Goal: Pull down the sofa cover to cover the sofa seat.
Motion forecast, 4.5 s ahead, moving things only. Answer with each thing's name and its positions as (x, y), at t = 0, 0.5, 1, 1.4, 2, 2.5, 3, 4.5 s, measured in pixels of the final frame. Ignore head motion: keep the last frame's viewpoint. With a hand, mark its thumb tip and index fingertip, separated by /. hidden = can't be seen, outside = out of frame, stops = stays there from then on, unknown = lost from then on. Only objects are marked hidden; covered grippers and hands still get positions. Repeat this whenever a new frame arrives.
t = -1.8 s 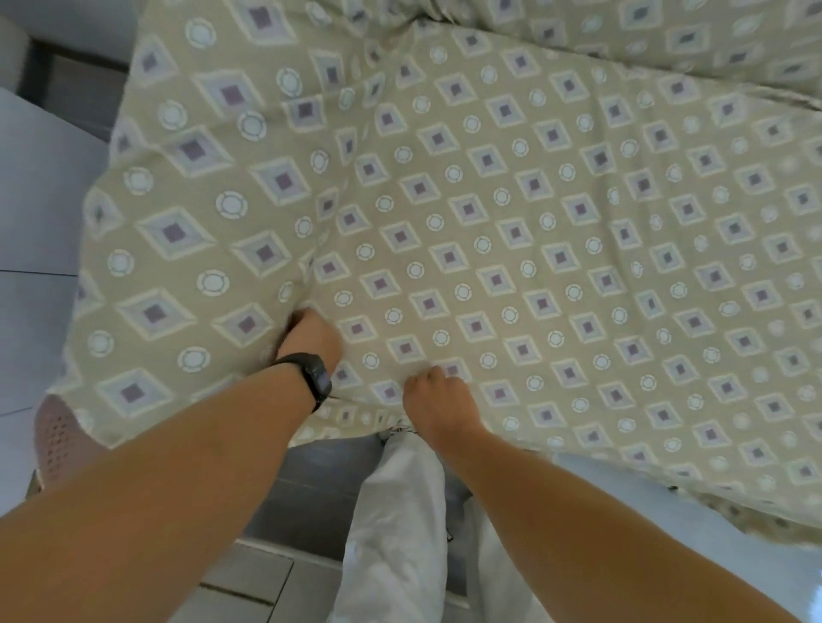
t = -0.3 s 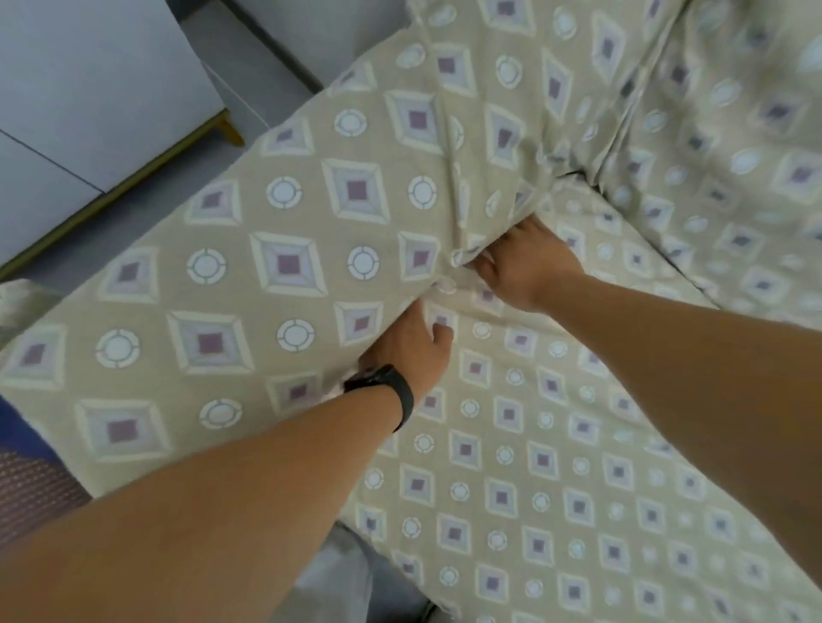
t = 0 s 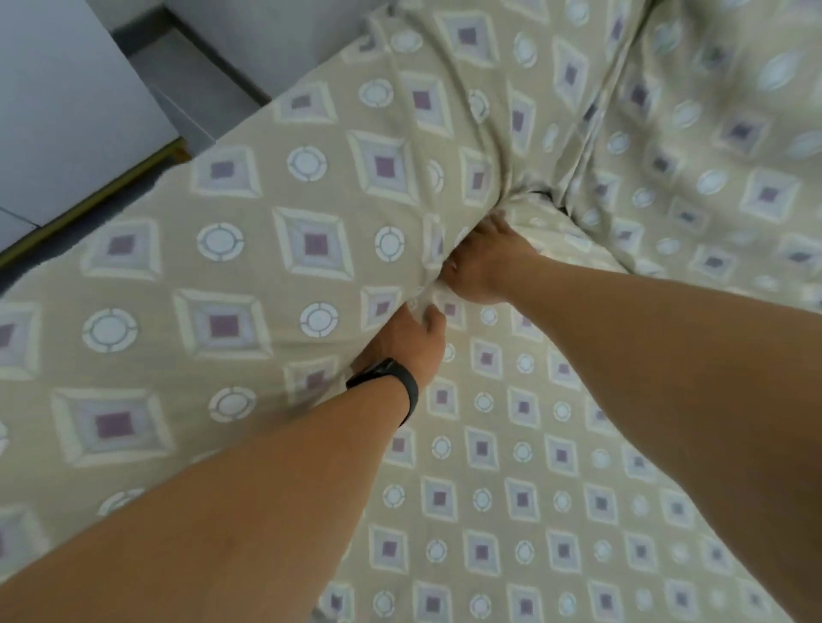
beige diamond-patterned sofa cover: (514, 353) (541, 321) (530, 304) (591, 285) (631, 254) (700, 330) (690, 325) outside
left hand: (431, 301)/(411, 299) (517, 248)/(480, 204) (522, 227)/(481, 196) (599, 293)/(604, 254) (625, 269)/(586, 244) (731, 363)/(693, 334) (745, 350)/(687, 338) outside
right hand: (434, 265)/(431, 228) (513, 222)/(510, 200) (493, 190)/(487, 176) (645, 277)/(629, 282) (655, 283)/(635, 278) (771, 398)/(762, 386) (813, 437)/(801, 430) outside

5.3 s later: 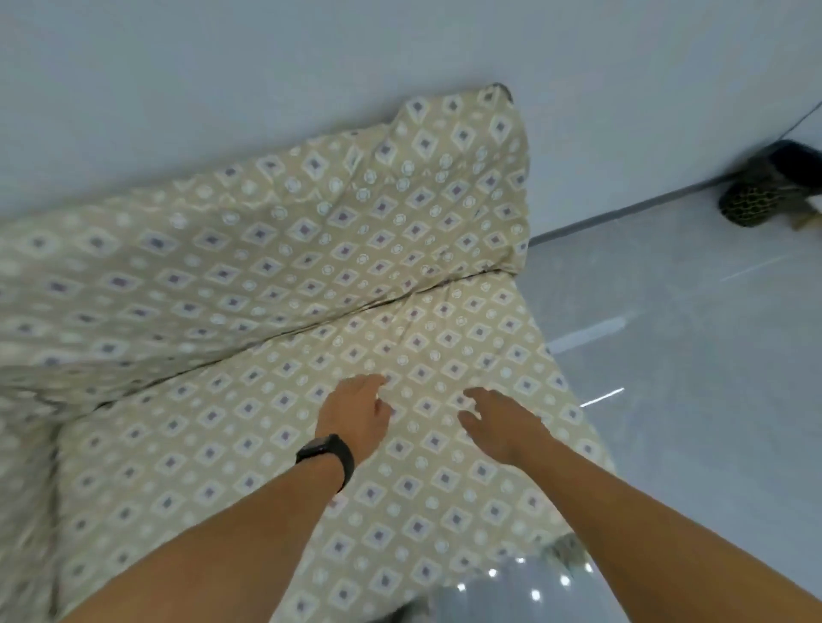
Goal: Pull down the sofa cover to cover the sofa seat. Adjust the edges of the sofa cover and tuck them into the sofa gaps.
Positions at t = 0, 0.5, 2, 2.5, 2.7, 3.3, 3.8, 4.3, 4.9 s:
beige diamond-patterned sofa cover: (295, 360) (295, 360) (295, 360) (295, 360) (295, 360) (262, 347) (266, 340) (261, 340) (194, 373)
left hand: (380, 397)/(383, 378) outside (821, 65)/(815, 69) (656, 0)/(652, 14) (546, 43)/(529, 57) (389, 121)/(381, 129) (419, 108)/(413, 133) (394, 96)/(391, 115) (270, 144)/(272, 175)
right hand: (462, 410)/(464, 392) outside outside outside outside/(590, 18) (453, 99)/(449, 106) (473, 95)/(464, 98) (452, 112)/(430, 100) (306, 166)/(299, 151)

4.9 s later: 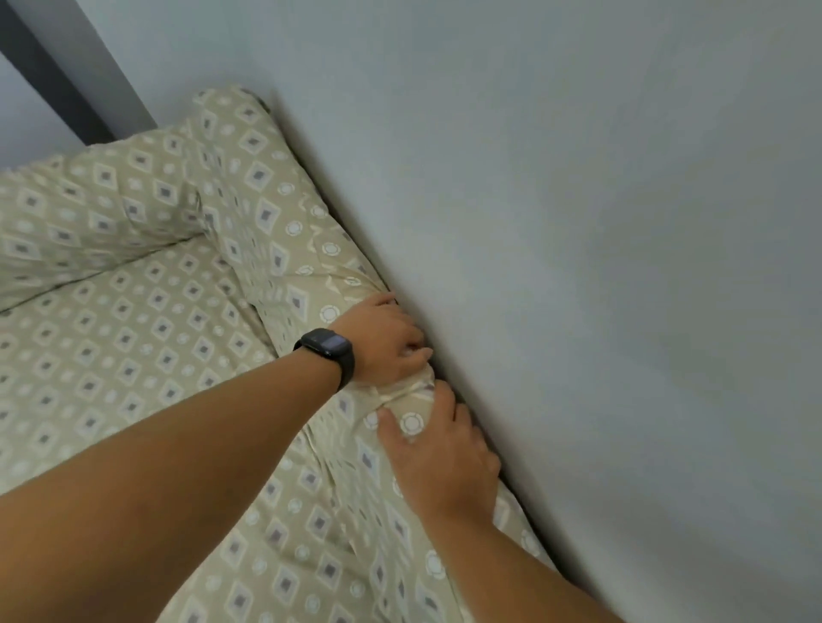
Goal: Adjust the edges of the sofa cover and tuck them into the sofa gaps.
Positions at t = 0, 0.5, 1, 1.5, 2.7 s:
beige diamond-patterned sofa cover: (244, 321) (223, 314) (222, 326) (276, 369) (277, 402)
left hand: (426, 346)/(410, 352) (366, 262)/(352, 281) (350, 237)/(364, 230) (328, 201)/(314, 216) (283, 254)/(296, 244)
right hand: (383, 415)/(438, 384) (381, 416)/(435, 395) (348, 272)/(360, 275) (341, 266)/(357, 279) (341, 266)/(363, 281)

